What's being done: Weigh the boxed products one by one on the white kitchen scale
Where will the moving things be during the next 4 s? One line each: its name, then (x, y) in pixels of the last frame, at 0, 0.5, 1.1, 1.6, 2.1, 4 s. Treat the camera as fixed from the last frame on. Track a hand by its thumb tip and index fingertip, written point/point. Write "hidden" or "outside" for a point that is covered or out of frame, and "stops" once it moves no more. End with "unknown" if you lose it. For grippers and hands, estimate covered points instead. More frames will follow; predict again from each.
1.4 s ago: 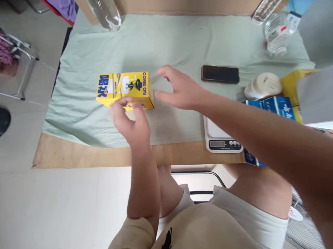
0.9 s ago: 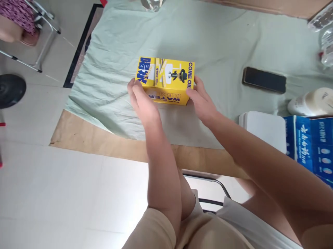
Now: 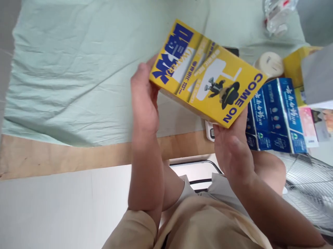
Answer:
yellow COME ON box: (206, 75) (256, 93) (252, 88) (255, 91) (254, 91) (245, 99)
left hand: (143, 61)/(175, 66) (227, 66)/(240, 75) (225, 67)/(234, 69) (230, 64)/(234, 72) (217, 63)/(220, 65) (249, 52)/(221, 89)
right hand: (226, 134)/(235, 88) (283, 147)/(275, 112) (254, 139)/(269, 110) (257, 148)/(270, 117) (260, 156)/(278, 131) (248, 142)/(275, 115)

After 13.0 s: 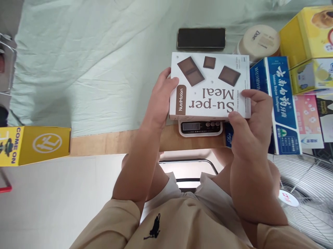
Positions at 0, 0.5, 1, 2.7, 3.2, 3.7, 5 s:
white Super Meal box: (210, 86) (157, 100) (96, 136) (74, 134) stops
small yellow Safeguard soap box: (313, 75) (313, 75) (313, 75) (313, 75) (326, 70) outside (197, 95)
left hand: (178, 73)/(179, 69) (99, 99)/(114, 60) outside (332, 110)/(320, 92) outside outside (182, 86)/(184, 82)
right hand: (226, 116)/(240, 94) (207, 152)/(212, 102) (108, 148)/(122, 123) outside outside unknown

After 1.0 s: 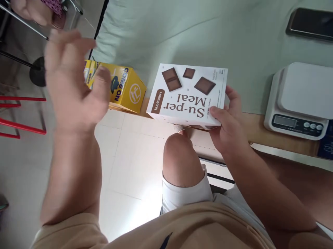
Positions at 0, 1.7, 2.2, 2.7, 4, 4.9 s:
white Super Meal box: (188, 95) (164, 87) stops
left hand: (104, 68)/(95, 46) outside outside unknown

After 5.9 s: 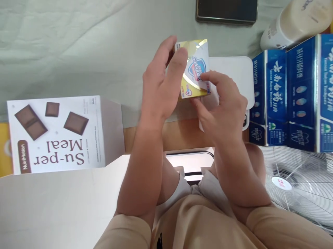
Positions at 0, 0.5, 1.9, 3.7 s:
small yellow Safeguard soap box: (194, 68) (186, 72) (185, 63) (185, 63)
right hand: (195, 101)/(197, 79) (192, 98)/(190, 83) outside unknown

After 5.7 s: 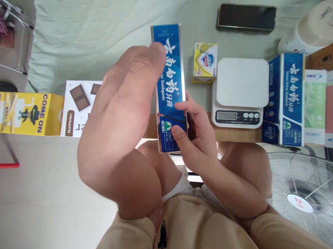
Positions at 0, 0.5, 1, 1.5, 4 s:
blue toothpaste box: (170, 86) (151, 100) (146, 100) (144, 102) (200, 75)
right hand: (175, 126)/(175, 106) (158, 126)/(154, 108) (152, 135)/(146, 106) (157, 133)/(148, 104) (325, 60)/(318, 54)

